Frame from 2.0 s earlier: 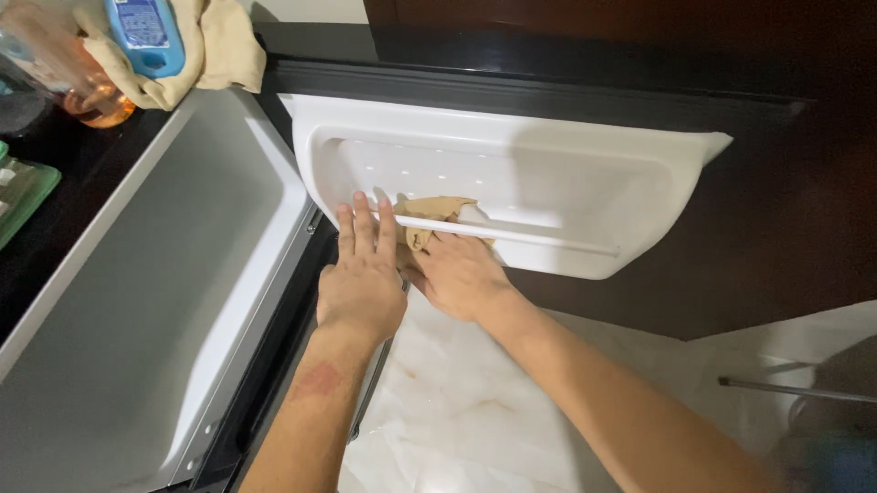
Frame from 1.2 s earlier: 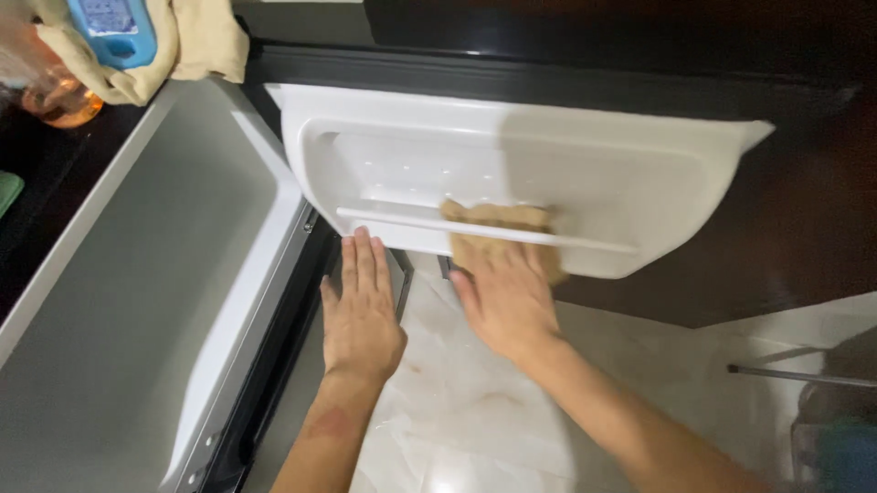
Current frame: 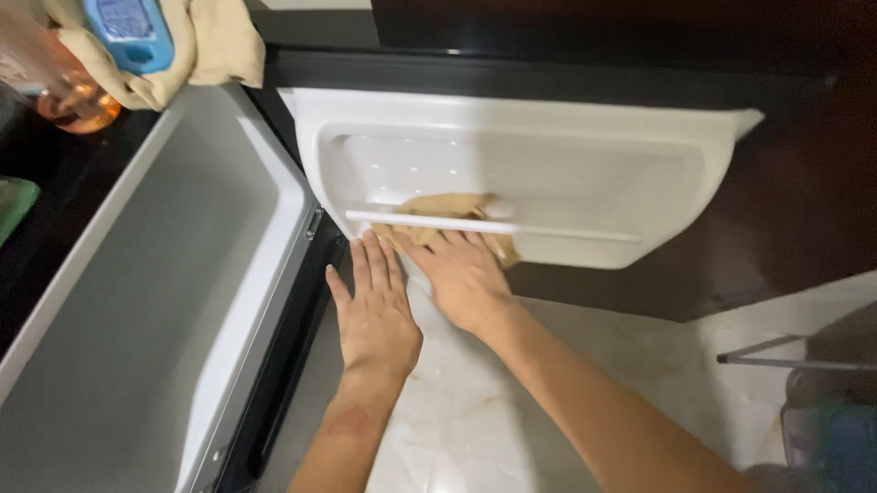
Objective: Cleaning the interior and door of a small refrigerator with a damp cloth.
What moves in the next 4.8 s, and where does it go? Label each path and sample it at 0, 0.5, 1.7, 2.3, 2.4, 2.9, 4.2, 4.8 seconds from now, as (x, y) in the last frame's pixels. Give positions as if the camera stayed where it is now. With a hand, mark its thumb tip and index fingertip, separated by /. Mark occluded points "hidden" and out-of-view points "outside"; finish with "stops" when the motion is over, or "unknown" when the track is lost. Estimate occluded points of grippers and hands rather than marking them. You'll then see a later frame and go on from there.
tan cleaning cloth: (445, 222) (442, 218) (591, 274) (538, 239) (488, 252) (570, 274) (616, 315) (673, 68)
left hand: (394, 302)/(381, 239) (381, 303)/(371, 237) (441, 299)/(420, 254) (407, 290)/(402, 214) (402, 287)/(407, 213) (405, 286)/(411, 213) (415, 286)/(403, 217) (678, 44)/(653, 83)
right hand: (439, 275)/(401, 230) (454, 267)/(399, 225) (606, 301)/(603, 309) (533, 298)/(500, 266) (494, 309)/(463, 285) (569, 308)/(550, 294) (640, 285)/(602, 263) (732, 173)/(727, 106)

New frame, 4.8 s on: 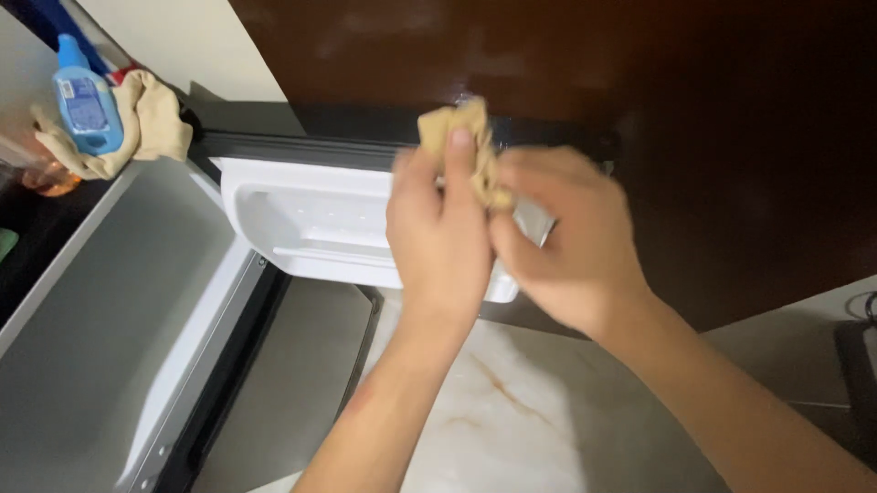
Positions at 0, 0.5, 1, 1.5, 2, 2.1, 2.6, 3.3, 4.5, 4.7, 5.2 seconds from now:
tan cleaning cloth: (463, 148) (483, 179) (417, 178) (493, 189) (422, 194) (448, 198) (322, 200) (399, 199) (255, 259) (274, 288) (266, 255)
left hand: (459, 136)/(472, 152) (486, 238)/(468, 186) (377, 217)/(398, 177) (482, 237)/(492, 206) (406, 216)/(411, 205) (434, 227)/(445, 207) (306, 226)/(312, 188) (377, 221)/(382, 191) (218, 210)/(248, 219) (243, 246)/(273, 246) (227, 209)/(257, 204)
right hand: (501, 214)/(491, 173) (535, 183)/(515, 119) (538, 180)/(505, 126) (510, 170)/(487, 132) (495, 179)/(482, 139) (489, 182)/(481, 142) (509, 164)/(498, 134) (515, 168)/(504, 132) (446, 168)/(437, 122) (446, 166)/(439, 125) (459, 166)/(455, 125)

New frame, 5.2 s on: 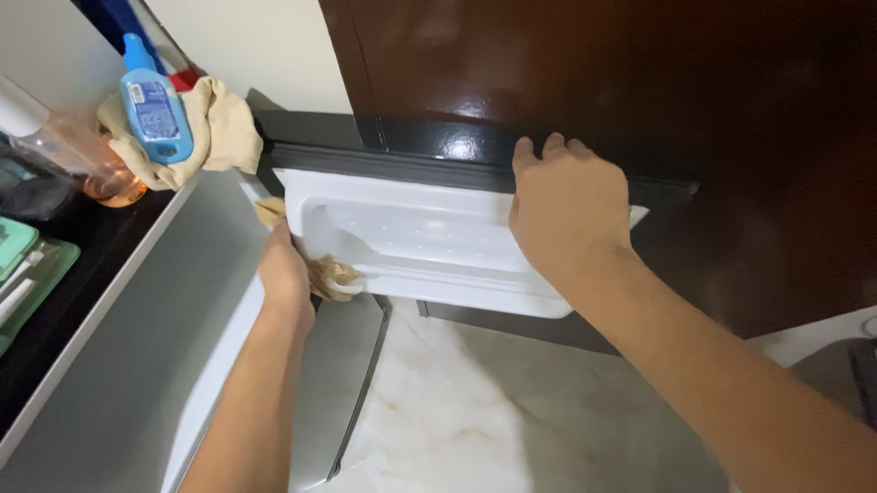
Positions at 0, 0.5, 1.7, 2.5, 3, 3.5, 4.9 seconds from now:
tan cleaning cloth: (315, 266) (336, 260) (367, 229) (365, 223) (499, 230) (479, 238) (420, 244)
left hand: (278, 219)/(304, 213) (320, 244)/(311, 246) (331, 183)/(324, 200) (332, 187)/(321, 204) (317, 183)/(307, 193) (401, 266)/(393, 248) (379, 282)/(393, 241)
right hand: (536, 187)/(533, 145) (535, 170)/(527, 134) (362, 235)/(381, 238) (368, 206)/(361, 207) (528, 220)/(510, 211) (475, 248)/(486, 235) (438, 300)/(424, 256)

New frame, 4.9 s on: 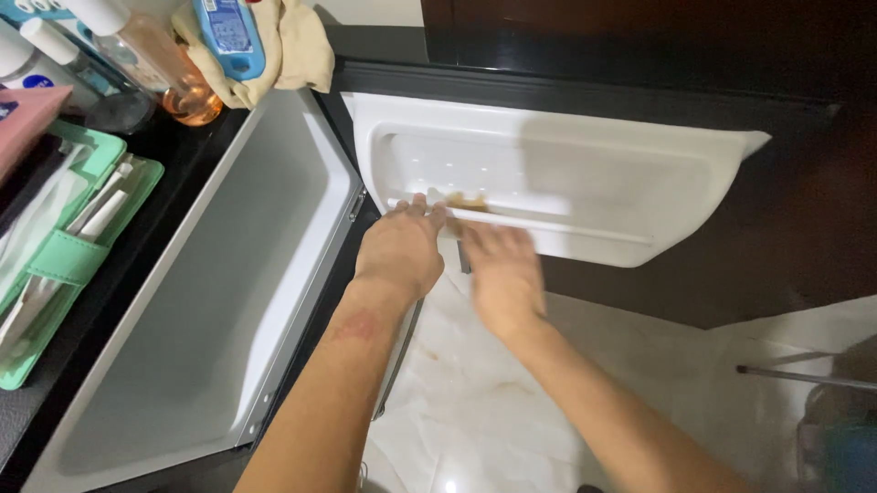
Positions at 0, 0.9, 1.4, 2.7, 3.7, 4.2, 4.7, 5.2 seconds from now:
tan cleaning cloth: (463, 210) (491, 208) (560, 218) (687, 196) (640, 254) (619, 268) (617, 271) (656, 209)
left hand: (421, 248)/(435, 206) (420, 245)/(430, 201) (422, 244)/(422, 203) (635, 118)/(585, 46) (657, 135)/(568, 58) (652, 131)/(569, 64) (653, 127)/(567, 61) (642, 134)/(563, 71)
right hand: (481, 269)/(468, 222) (477, 255)/(485, 202) (570, 275)/(554, 230) (689, 204)/(698, 191) (664, 221)/(640, 217) (633, 257)/(620, 255) (615, 267)/(614, 256) (658, 218)/(680, 200)

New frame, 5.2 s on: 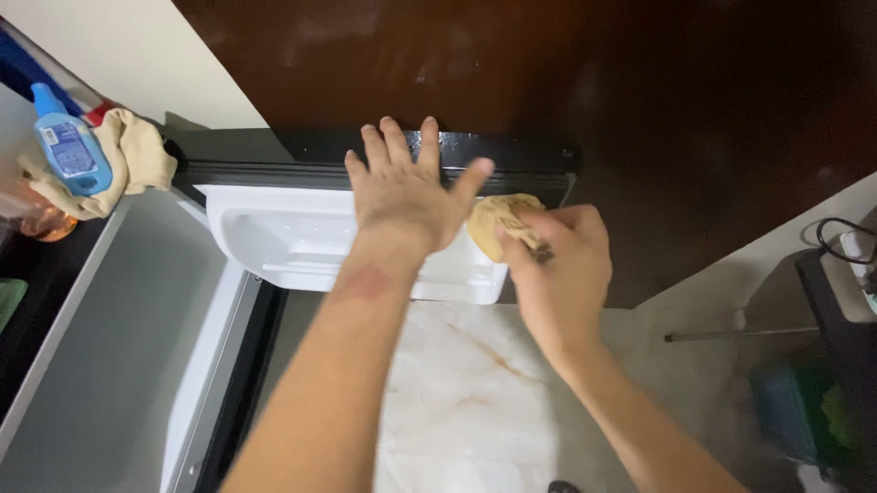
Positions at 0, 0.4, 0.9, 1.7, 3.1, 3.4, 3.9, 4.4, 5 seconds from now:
tan cleaning cloth: (503, 223) (487, 197) (473, 203) (532, 277) (470, 309) (473, 304) (433, 295) (421, 289) (407, 282)
left hand: (483, 164)/(420, 115) (458, 159)/(443, 121) (453, 160)/(436, 118) (457, 152)/(440, 110) (461, 159)/(430, 110) (350, 273)/(354, 232) (339, 286)/(351, 233) (355, 295)/(357, 239) (350, 297)/(361, 237)
right hand: (504, 231)/(520, 213) (435, 250)/(440, 236) (462, 230)/(461, 211) (529, 283)/(528, 267) (479, 280)/(447, 276) (506, 285)/(472, 275) (466, 269)/(437, 263) (386, 247)/(354, 247) (439, 256)/(415, 255)

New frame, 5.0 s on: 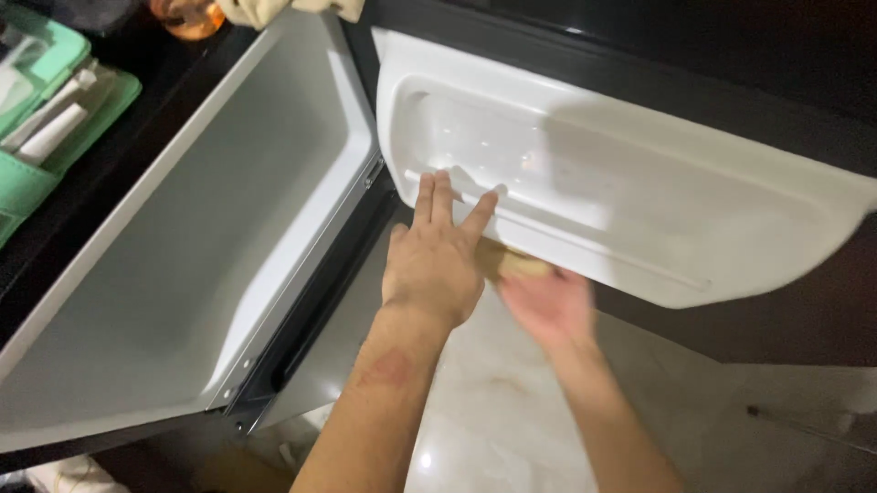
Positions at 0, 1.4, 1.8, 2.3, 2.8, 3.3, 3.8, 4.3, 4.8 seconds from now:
tan cleaning cloth: (510, 263) (637, 369) (608, 227) (494, 176) (511, 192) (639, 223) (575, 216) (505, 188) (511, 194)
left hand: (453, 260)/(489, 189) (435, 261)/(476, 187) (442, 260)/(476, 182) (462, 266)/(478, 185) (452, 263)/(480, 177) (448, 265)/(482, 180) (451, 268)/(475, 193) (477, 267)/(460, 179) (418, 241)/(431, 177)
right hand: (560, 244)/(534, 233) (693, 383)/(644, 336) (616, 254)/(620, 211) (496, 189)/(499, 194) (528, 211)/(515, 194) (577, 218)/(616, 263) (538, 211)/(549, 241) (457, 198)/(468, 194) (501, 196)/(512, 221)

